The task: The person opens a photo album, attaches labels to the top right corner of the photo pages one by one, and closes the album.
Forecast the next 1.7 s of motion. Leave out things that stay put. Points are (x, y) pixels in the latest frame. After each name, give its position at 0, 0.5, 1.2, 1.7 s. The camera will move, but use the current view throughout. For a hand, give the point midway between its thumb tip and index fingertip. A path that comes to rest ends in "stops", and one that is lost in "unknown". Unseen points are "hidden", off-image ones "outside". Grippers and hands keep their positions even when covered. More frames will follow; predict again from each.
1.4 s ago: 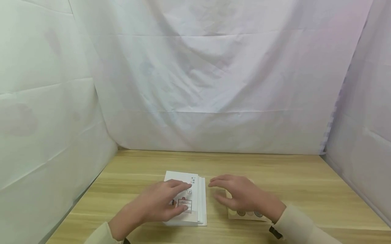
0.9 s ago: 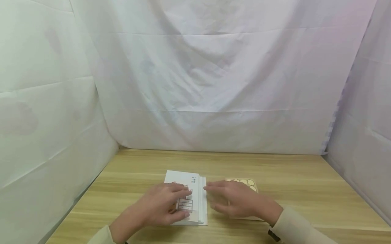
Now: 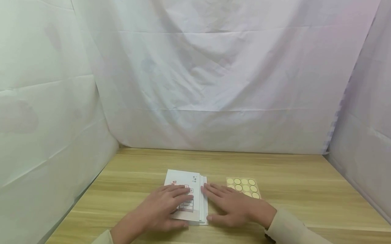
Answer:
left hand: (191, 213) (191, 211) (182, 193) (164, 188)

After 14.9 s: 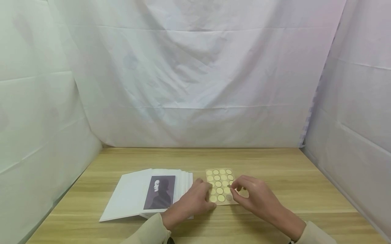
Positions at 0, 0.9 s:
round gold sticker: (229, 186) (222, 178)
left hand: (213, 206) (205, 190)
right hand: (234, 193) (227, 185)

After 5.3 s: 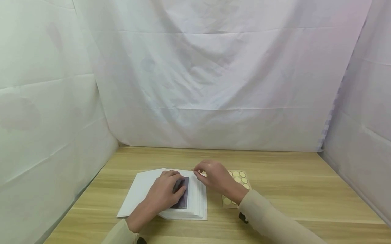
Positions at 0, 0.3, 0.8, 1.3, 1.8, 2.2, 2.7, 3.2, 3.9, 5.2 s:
left hand: (184, 185) (185, 185) (185, 186) (185, 186) (185, 186) (185, 186) (185, 187) (187, 202) (183, 202) (144, 189)
right hand: (195, 173) (194, 174) (191, 175) (188, 176) (189, 179) (189, 180) (195, 171) (200, 182) (198, 187) (198, 187)

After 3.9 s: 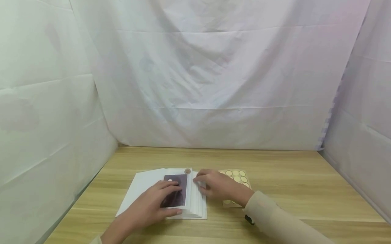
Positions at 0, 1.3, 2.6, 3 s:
left hand: (182, 202) (142, 188) (139, 203) (156, 188)

